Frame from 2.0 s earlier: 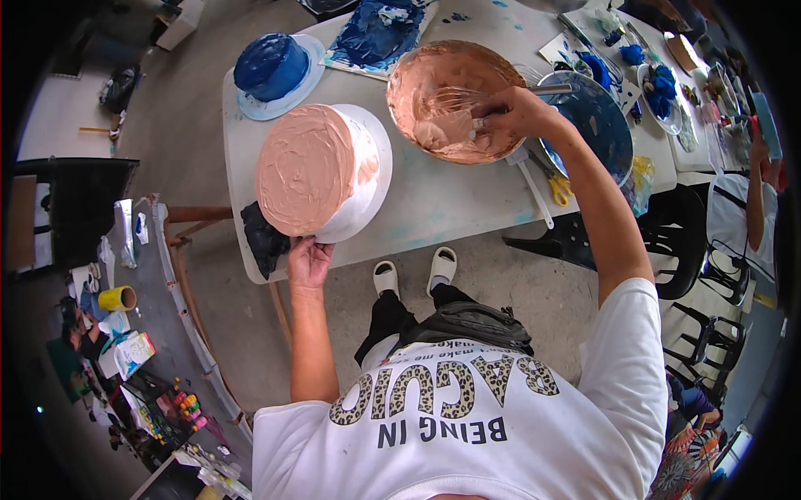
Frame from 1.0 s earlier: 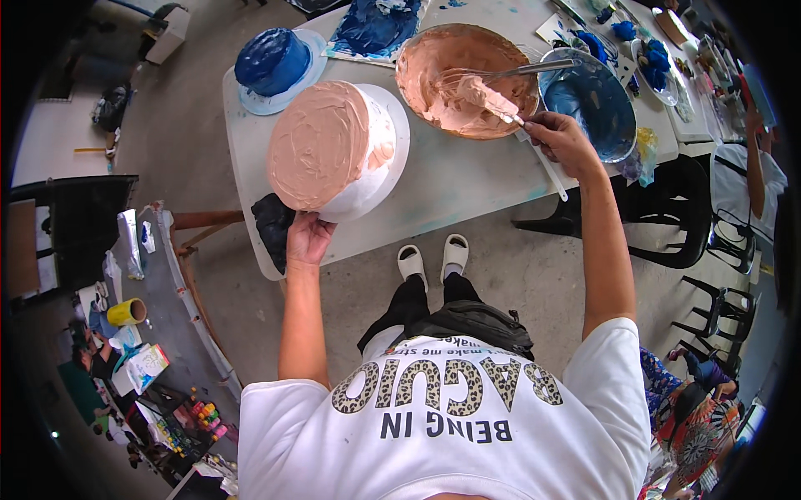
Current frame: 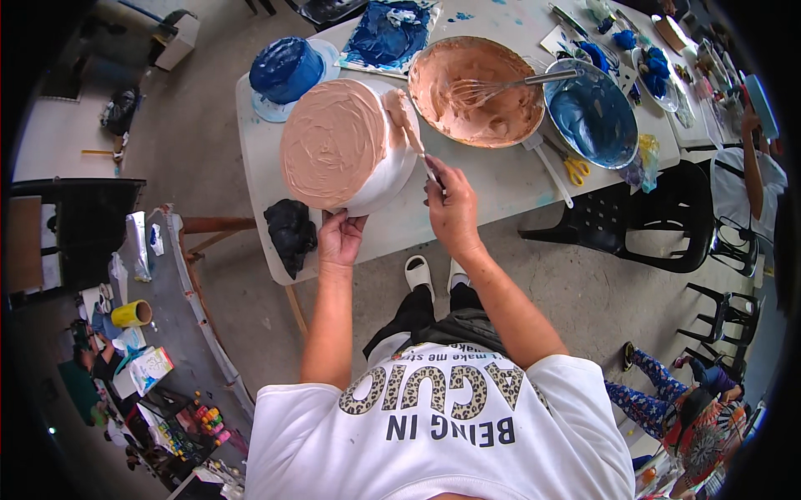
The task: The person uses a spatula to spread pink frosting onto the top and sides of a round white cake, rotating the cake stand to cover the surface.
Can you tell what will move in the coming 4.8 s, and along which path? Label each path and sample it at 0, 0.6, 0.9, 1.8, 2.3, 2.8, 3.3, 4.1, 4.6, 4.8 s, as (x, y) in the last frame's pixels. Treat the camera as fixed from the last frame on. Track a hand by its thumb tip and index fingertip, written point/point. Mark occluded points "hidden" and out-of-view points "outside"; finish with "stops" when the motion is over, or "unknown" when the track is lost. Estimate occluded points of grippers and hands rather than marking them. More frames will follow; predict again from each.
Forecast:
metal frosting spatula with dark handle: (419, 150) (406, 157) (423, 122) (413, 135) (397, 149) (396, 152) (401, 155) (400, 161) (393, 170) (401, 154)
left hand: (343, 212)/(334, 191) (353, 196)/(345, 179) (337, 208)/(330, 190) (332, 216)/(332, 198) (336, 203)/(336, 189) (366, 202)/(363, 189) (362, 206)/(370, 195) (375, 202)/(383, 189) (371, 191)/(384, 181) (371, 191)/(381, 179)
right hand: (434, 182)/(431, 158) (427, 207)/(424, 179) (446, 155)/(441, 130) (438, 164)/(430, 145) (427, 181)/(417, 161) (411, 188)/(410, 167) (415, 190)/(415, 172) (409, 196)/(410, 174) (405, 209)/(406, 185) (405, 188)/(407, 166)

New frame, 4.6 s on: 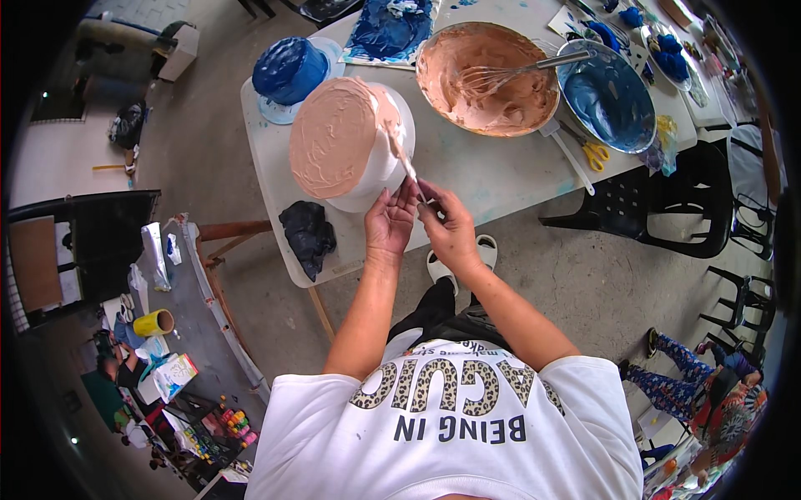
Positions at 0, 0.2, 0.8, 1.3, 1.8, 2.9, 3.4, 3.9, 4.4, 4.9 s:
round white cake with pink frosting on a white board: (348, 142) (346, 143) (348, 141) (351, 142) (350, 144) (353, 163) (352, 164) (351, 163) (352, 171) (345, 173)
metal frosting spatula with dark handle: (407, 166) (413, 149) (401, 152) (397, 166) (398, 163) (416, 173) (411, 159) (408, 194) (417, 174) (427, 196)
left hand: (386, 188)/(398, 177) (385, 188)/(395, 176) (391, 186)/(404, 176) (395, 184)/(409, 175) (390, 191)/(401, 181) (381, 218)/(391, 207) (380, 221)/(390, 209) (380, 219)/(389, 206) (372, 231)/(377, 217) (367, 234)/(371, 221)
right hand: (421, 206)/(421, 181) (420, 183)/(421, 160) (402, 196)/(409, 171) (401, 215)/(406, 187) (405, 205)/(410, 181) (422, 213)/(424, 191) (423, 199)/(423, 174) (424, 234)/(424, 208) (425, 210)/(423, 190) (435, 225)/(429, 204)

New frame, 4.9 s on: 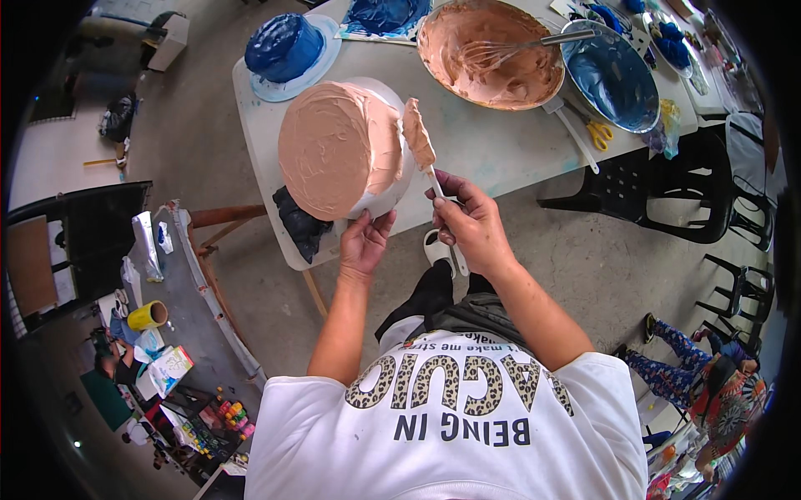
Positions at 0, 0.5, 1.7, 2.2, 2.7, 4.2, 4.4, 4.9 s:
round white cake with pink frosting on a white board: (342, 150) (342, 151) (334, 156) (332, 158) (339, 172) (356, 196) (365, 202) (369, 209)
metal frosting spatula with dark handle: (431, 170) (426, 156) (409, 159) (413, 156) (411, 138) (440, 158) (433, 159) (449, 168)
left hand: (365, 213)/(370, 200) (357, 217)/(363, 200) (346, 218)/(350, 201) (340, 223)/(349, 202) (322, 227)/(333, 211) (329, 240)/(344, 224) (331, 239)/(346, 227) (336, 245)/(350, 234)
right hand: (439, 200)/(432, 178) (437, 191)/(431, 170) (432, 204)/(429, 175) (431, 200)/(427, 174) (442, 181)/(429, 149) (481, 190)/(464, 167) (476, 189)/(456, 165) (493, 197)/(472, 176)

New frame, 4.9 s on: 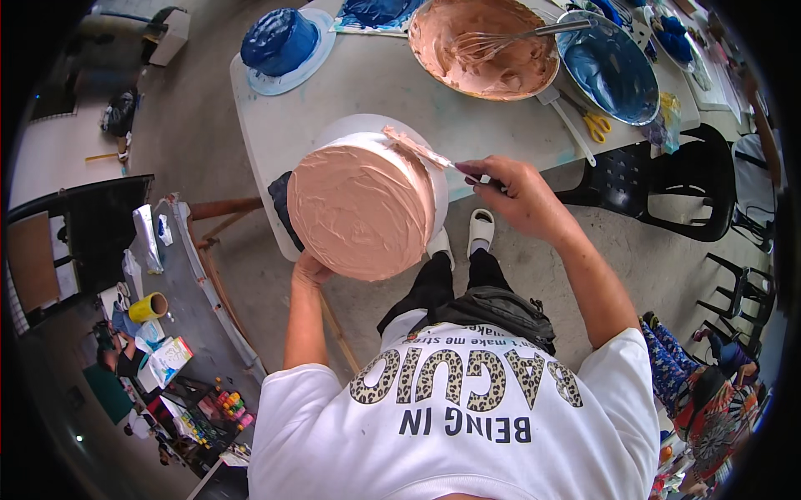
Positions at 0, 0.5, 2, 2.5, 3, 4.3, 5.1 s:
round white cake with pink frosting on a white board: (363, 201) (364, 196) (351, 186) (352, 187) (346, 182) (340, 170) (338, 164)
metal frosting spatula with dark handle: (437, 159) (438, 157) (427, 171) (420, 161) (423, 161) (422, 155) (410, 153)
left hand: (329, 237)/(344, 225) (331, 236)/(344, 223) (326, 234)/(341, 220) (327, 233)/(340, 219) (326, 235)/(337, 220) (332, 232)/(343, 211) (336, 225)/(344, 207)
right hand: (481, 188)/(460, 167) (483, 190)/(463, 163) (461, 207)/(447, 181) (460, 196)/(443, 171) (458, 197)/(444, 173) (448, 193)/(440, 167) (436, 191)/(427, 165)

